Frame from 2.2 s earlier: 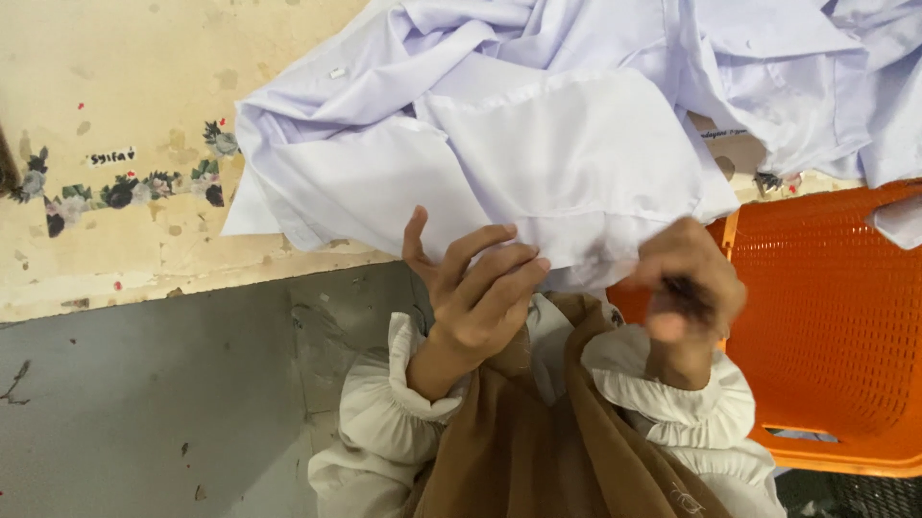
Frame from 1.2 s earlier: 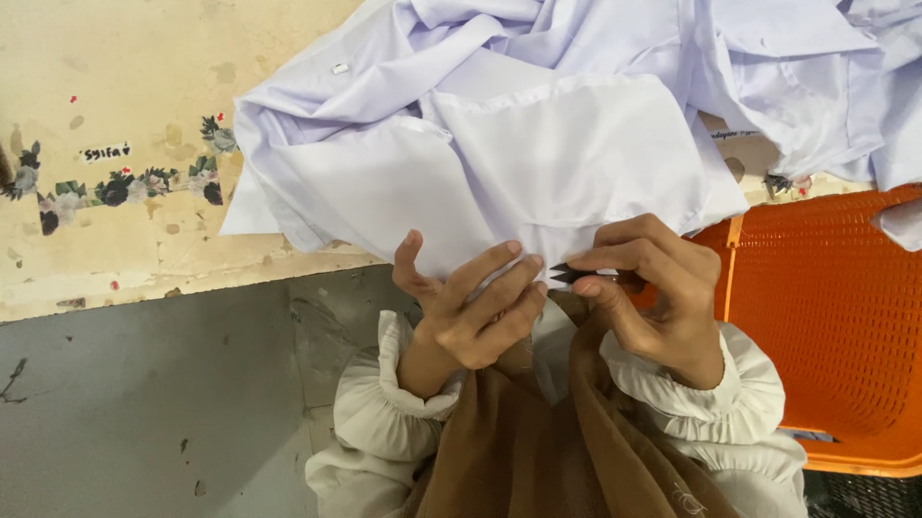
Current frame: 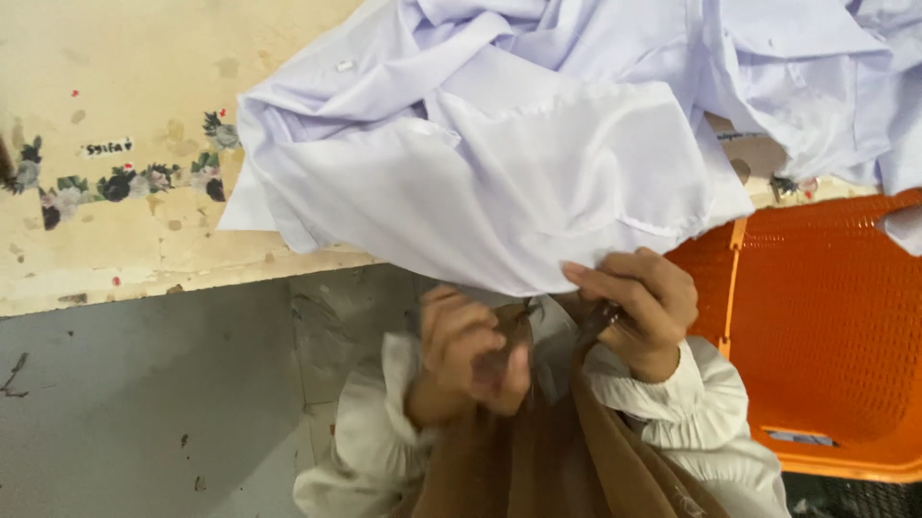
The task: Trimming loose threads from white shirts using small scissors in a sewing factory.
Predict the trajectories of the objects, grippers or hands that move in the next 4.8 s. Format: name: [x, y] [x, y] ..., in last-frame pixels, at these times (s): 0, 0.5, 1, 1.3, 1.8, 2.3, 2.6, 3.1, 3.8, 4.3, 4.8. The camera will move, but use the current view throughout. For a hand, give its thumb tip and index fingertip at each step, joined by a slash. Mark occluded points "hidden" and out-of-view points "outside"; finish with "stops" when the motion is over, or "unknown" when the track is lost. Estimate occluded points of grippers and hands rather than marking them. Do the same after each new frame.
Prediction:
white collared shirt: [493, 144] [487, 159] [485, 161] [484, 162] [484, 164] [484, 164] [487, 154] [475, 157] [510, 148] [503, 151] [490, 158]
small black thread snips: [602, 317] [582, 302] [593, 267] [577, 276] [579, 284] [571, 283] [565, 364] [726, 302] [589, 241] [638, 236] [532, 273]
left hand: [529, 323]/[512, 328] [517, 299]/[502, 256] [509, 299]/[493, 255] [510, 295]/[492, 252] [508, 292]/[492, 249] [512, 288]/[495, 245] [513, 281]/[501, 240] [497, 295]/[495, 279] [484, 190]/[457, 187] [433, 261]/[451, 261] [449, 271]/[458, 284]
right hand: [583, 292]/[568, 272] [542, 278]/[551, 249] [581, 275]/[594, 247] [556, 282]/[559, 270] [564, 284]/[569, 282] [563, 279]/[556, 286] [551, 361]/[544, 331] [697, 262]/[701, 280] [566, 210]/[573, 175] [593, 204]/[596, 199] [517, 278]/[538, 249]

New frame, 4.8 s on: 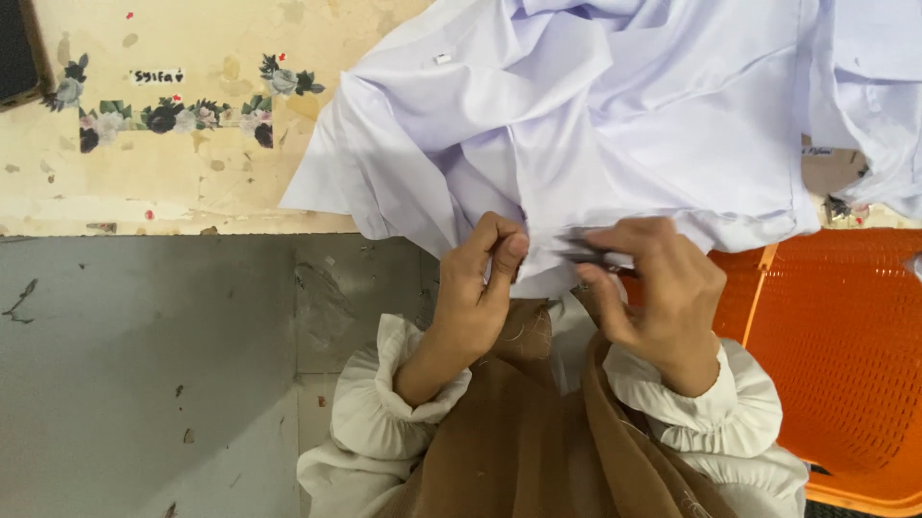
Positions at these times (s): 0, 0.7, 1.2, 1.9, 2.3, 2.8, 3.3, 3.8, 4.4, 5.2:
white collared shirt: [569, 132] [556, 126] [568, 133] [602, 102] [639, 77] [657, 90] [601, 119] [589, 141] [612, 141] [641, 140]
small black thread snips: [598, 253] [689, 225] [626, 243] [588, 194] [566, 291] [536, 410] [606, 244] [631, 271] [699, 266] [607, 267]
left hand: [519, 239]/[519, 256] [455, 236]/[434, 221] [554, 267]/[544, 261] [385, 97]/[381, 106] [390, 65]/[429, 55] [413, 68]/[415, 45] [290, 123]/[296, 102] [444, 170]/[402, 137] [493, 172]/[487, 194] [535, 239]/[531, 229]
right hand: [582, 257]/[607, 230] [641, 221]/[674, 189] [587, 220]/[588, 217] [565, 159]/[561, 150] [524, 274]/[537, 233] [493, 357]/[491, 348] [600, 232]/[598, 207] [600, 250]/[602, 236] [647, 264]/[654, 219] [597, 275]/[614, 246]

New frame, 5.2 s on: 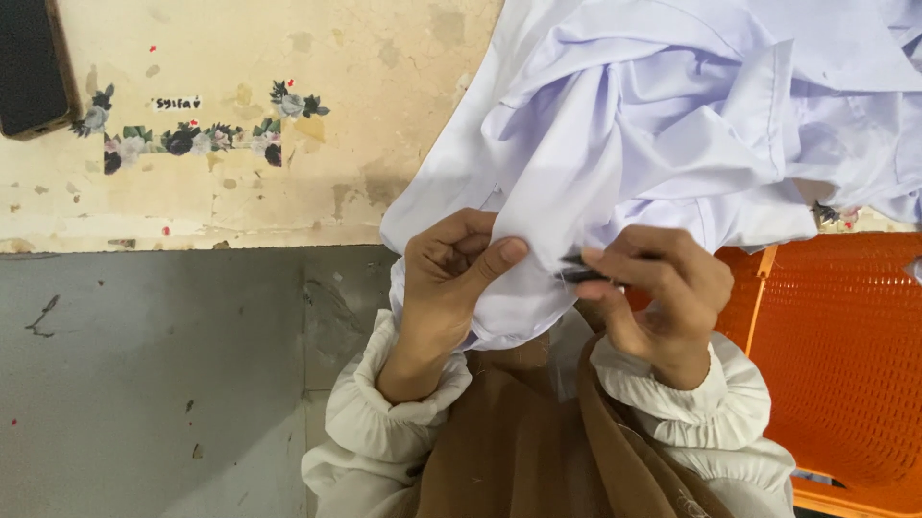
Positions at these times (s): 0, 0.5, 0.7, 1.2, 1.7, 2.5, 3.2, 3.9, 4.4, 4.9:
small black thread snips: [591, 269] [602, 276] [694, 388] [587, 271] [587, 283] [592, 277] [612, 288] [683, 276] [601, 268] [725, 270]
left hand: [521, 243]/[518, 234] [535, 246]/[532, 235] [514, 238]/[515, 229] [528, 253]/[526, 240] [530, 254]/[527, 241] [530, 254]/[528, 241] [532, 247]/[529, 238] [509, 244]/[504, 232] [503, 243]/[501, 235] [482, 230]/[479, 220]
right hand: [581, 277]/[597, 250] [563, 300]/[591, 259] [612, 339]/[605, 315] [581, 283]/[582, 258] [592, 285]/[591, 275] [583, 282]/[584, 266] [599, 318]/[605, 264] [649, 285]/[644, 264] [585, 275]/[579, 250] [687, 280]/[682, 282]

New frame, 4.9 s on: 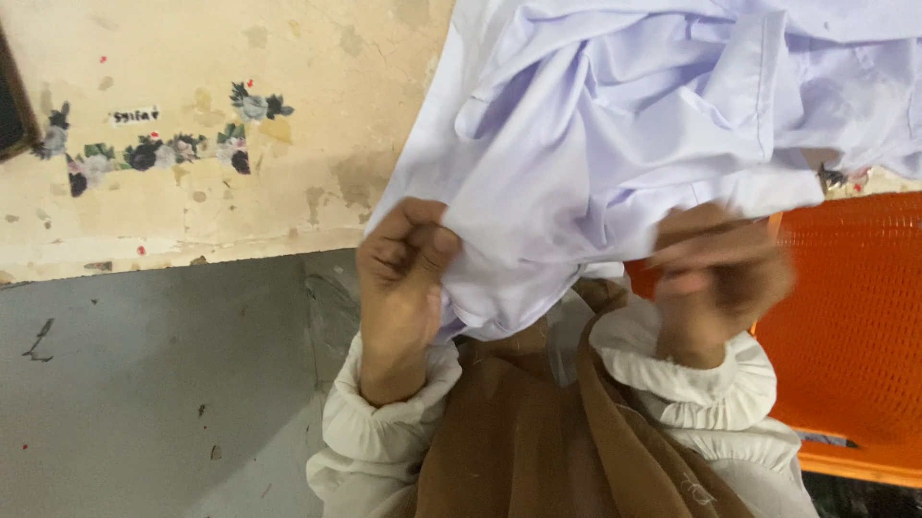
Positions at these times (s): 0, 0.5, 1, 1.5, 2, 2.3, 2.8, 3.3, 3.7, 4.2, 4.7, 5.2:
white collared shirt: [598, 147] [605, 136] [589, 116] [545, 148] [578, 150] [596, 161] [592, 168] [605, 168] [591, 168] [577, 166] [608, 107] [596, 136]
small black thread snips: [723, 252] [831, 241] [680, 213] [626, 199] [704, 290] [683, 294] [700, 283] [679, 283] [724, 200] [806, 154] [617, 182] [483, 202]
left hand: [452, 233]/[450, 221] [366, 231]/[365, 230] [521, 190]/[514, 133] [559, 247]/[565, 231] [583, 222]/[579, 217] [597, 264]/[587, 241] [607, 285]/[588, 290] [609, 288]/[600, 294] [597, 335]/[607, 312] [426, 97]/[462, 64] outside [440, 37]/[422, 68]
right hand: [678, 273]/[675, 273] [821, 228]/[820, 206] [684, 202]/[703, 162] [635, 196]/[631, 166] [657, 256]/[659, 257] [618, 254]/[629, 239] [677, 291]/[705, 267] [653, 287]/[663, 269] [668, 222]/[720, 162] [765, 150]/[810, 106] unknown

